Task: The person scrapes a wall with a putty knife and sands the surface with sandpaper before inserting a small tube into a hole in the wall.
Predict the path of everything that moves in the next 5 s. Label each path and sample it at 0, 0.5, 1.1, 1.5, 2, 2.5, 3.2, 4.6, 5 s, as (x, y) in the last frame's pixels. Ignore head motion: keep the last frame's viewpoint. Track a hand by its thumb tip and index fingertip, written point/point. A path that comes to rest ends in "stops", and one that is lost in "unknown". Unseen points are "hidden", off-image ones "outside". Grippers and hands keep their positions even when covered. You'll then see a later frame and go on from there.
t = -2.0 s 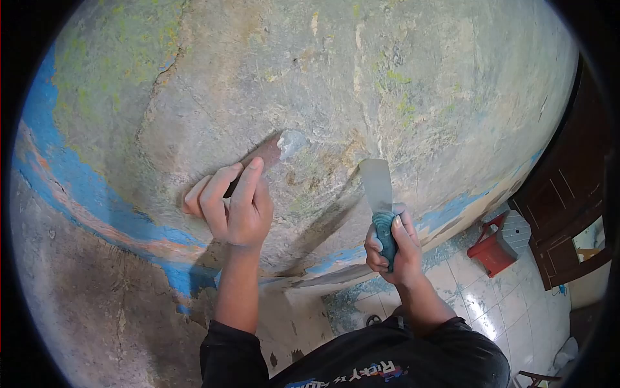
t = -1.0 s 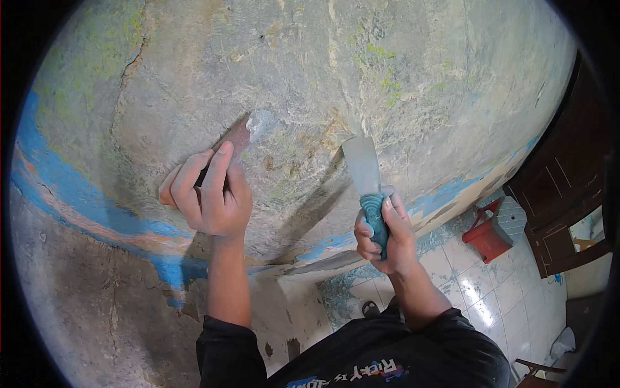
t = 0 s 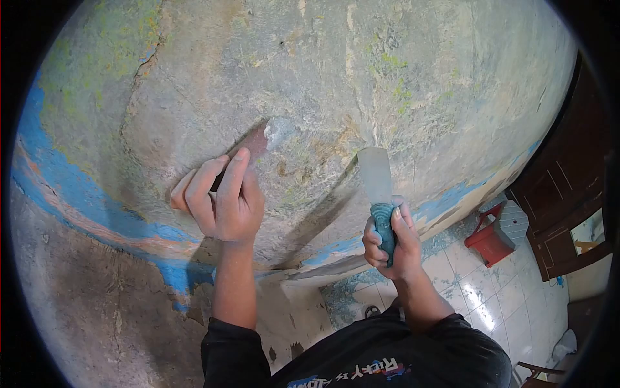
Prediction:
putty knife with teal handle: (380, 201) (374, 195) (377, 202) (375, 202) (374, 204) (379, 202) (381, 209) (466, 181) (468, 178)
rolled piece of sandpaper: (252, 145) (249, 145) (251, 147) (249, 146) (249, 147) (248, 149) (246, 153) (391, 158) (399, 159)
left hand: (237, 158)/(245, 153) (235, 160)/(243, 153) (237, 158)/(244, 153) (236, 159)/(242, 154) (242, 158)/(236, 154) (235, 161)/(241, 154) (236, 166)/(232, 158) (390, 167)/(391, 157) (398, 164)/(398, 155)
right hand: (396, 210)/(384, 203) (393, 205)/(379, 199) (395, 210)/(382, 206) (391, 211)/(379, 208) (392, 211)/(380, 209) (398, 206)/(385, 205) (398, 212)/(388, 214) (479, 183)/(468, 185) (478, 180)/(470, 182)

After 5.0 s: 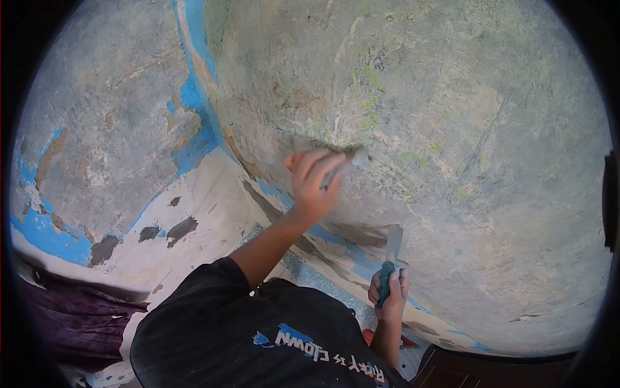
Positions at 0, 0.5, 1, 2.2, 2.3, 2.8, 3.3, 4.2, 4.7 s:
putty knife with teal handle: (389, 261) (379, 241) (339, 213) (319, 202) (321, 203) (319, 192) (320, 202) (320, 199) (330, 250)
rolled piece of sandpaper: (345, 165) (315, 187) (279, 149) (276, 142) (276, 142) (277, 143) (276, 142) (277, 142) (291, 151)
left hand: (344, 169)/(344, 158) (313, 194)/(309, 182) (279, 157)/(273, 146) (273, 149)/(269, 136) (274, 148)/(270, 136) (273, 149)/(269, 137) (271, 147)/(268, 135) (274, 150)/(271, 137) (286, 156)/(283, 143)
right hand: (393, 272)/(388, 266) (379, 253)/(378, 240) (344, 223)/(339, 218) (321, 215)/(320, 204) (322, 216)/(321, 205) (319, 207)/(318, 197) (321, 215)/(321, 203) (323, 211)/(320, 202) (332, 259)/(329, 254)

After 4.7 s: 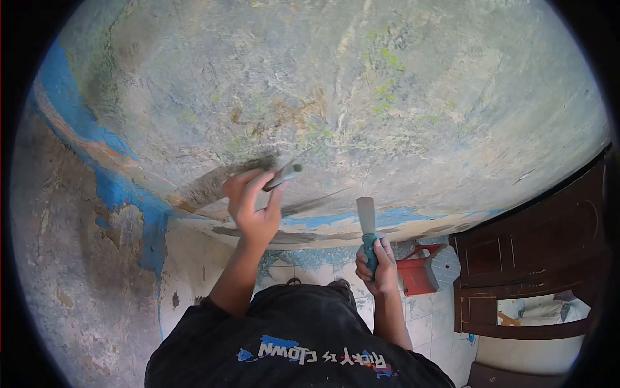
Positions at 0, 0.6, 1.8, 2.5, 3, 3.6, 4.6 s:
putty knife with teal handle: (369, 234) (397, 226) (417, 231) (414, 226) (387, 188) (387, 182) (391, 179)
rolled piece of sandpaper: (283, 176) (337, 167) (326, 166) (311, 179) (281, 184) (264, 183) (259, 175)
left hand: (278, 184)/(271, 174) (333, 179)/(331, 169) (328, 185)/(316, 175) (318, 195)/(299, 190) (286, 195)/(272, 188) (263, 190)/(254, 183) (260, 183)/(251, 174)
right hand: (377, 240)/(370, 237) (406, 229)/(398, 227) (424, 235)/(417, 232) (421, 231)/(414, 227) (398, 197)/(386, 191) (398, 190)/(388, 186) (401, 187)/(395, 185)

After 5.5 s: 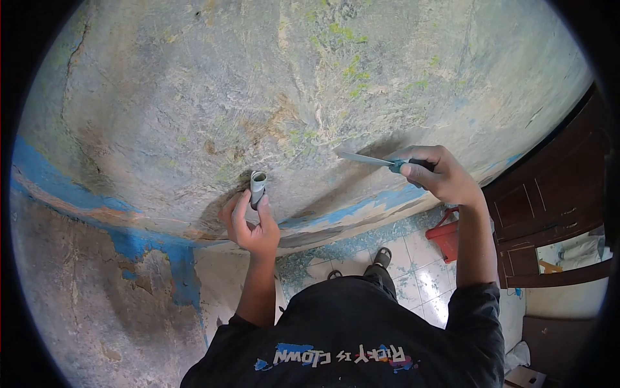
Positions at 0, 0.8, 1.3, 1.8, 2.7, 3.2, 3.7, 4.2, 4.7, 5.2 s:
putty knife with teal handle: (389, 164) (393, 161) (383, 170) (388, 167) (363, 192) (367, 174) (353, 168) (352, 167) (353, 164) (354, 162)
right hand: (401, 170)/(398, 173) (405, 167)/(398, 168) (398, 176)/(393, 174) (401, 174)/(396, 174) (374, 201)/(363, 195) (384, 182)/(368, 171) (370, 181)/(352, 168) (370, 179)/(352, 168) (371, 176)/(352, 164) (371, 174)/(353, 165)

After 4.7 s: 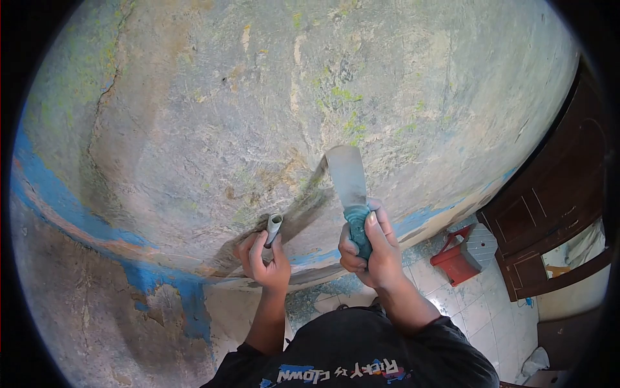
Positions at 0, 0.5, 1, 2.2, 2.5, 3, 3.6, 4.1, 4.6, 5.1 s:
putty knife with teal handle: (355, 204) (355, 203) (374, 195) (372, 193) (373, 198) (460, 198) (458, 194) (459, 200) (462, 200) (468, 196)
rolled piece of sandpaper: (272, 232) (273, 231) (272, 233) (273, 231) (277, 233) (350, 160) (392, 142) (430, 137) (453, 113) (438, 135)
left hand: (275, 234)/(264, 231) (275, 236)/(264, 233) (273, 235)/(263, 233) (273, 235)/(264, 233) (278, 241)/(268, 236) (337, 179)/(344, 166) (385, 160)/(396, 147) (415, 153)/(428, 140) (441, 130)/(457, 120) (429, 154)/(443, 140)
right hand: (371, 213)/(354, 204) (371, 212)/(355, 204) (390, 206)/(373, 200) (388, 203)/(373, 194) (386, 209)/(373, 200) (466, 206)/(462, 197) (460, 211)/(456, 193) (463, 213)/(457, 202) (466, 209)/(461, 202) (476, 199)/(468, 196)

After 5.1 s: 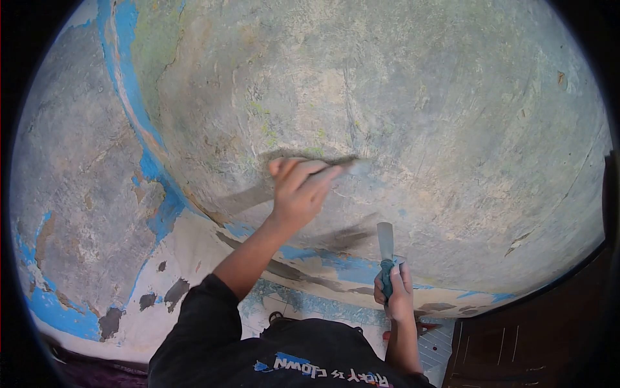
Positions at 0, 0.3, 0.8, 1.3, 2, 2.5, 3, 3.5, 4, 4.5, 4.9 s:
putty knife with teal handle: (387, 259) (373, 205) (354, 188) (350, 189) (349, 179) (345, 187) (348, 188) (355, 179) (352, 180) (386, 213) (428, 237)
rolled piece of sandpaper: (341, 168) (299, 182) (283, 182) (279, 173) (279, 176) (279, 177) (282, 178) (279, 175) (279, 176) (277, 175) (326, 142)
left hand: (329, 180)/(338, 172) (298, 188)/(294, 179) (280, 188)/(275, 180) (276, 180)/(268, 172) (278, 181)/(270, 174) (278, 181)/(272, 176) (281, 182)/(272, 176) (279, 180)/(273, 174) (280, 182)/(272, 173) (276, 179)/(270, 171) (320, 148)/(316, 136)
right hand: (392, 267)/(388, 260) (385, 214)/(375, 208) (363, 202)/(354, 193) (359, 202)/(352, 193) (356, 193)/(351, 183) (350, 203)/(348, 189) (357, 202)/(354, 189) (363, 193)/(359, 181) (360, 194)/(357, 183) (393, 225)/(388, 215) (432, 248)/(428, 241)

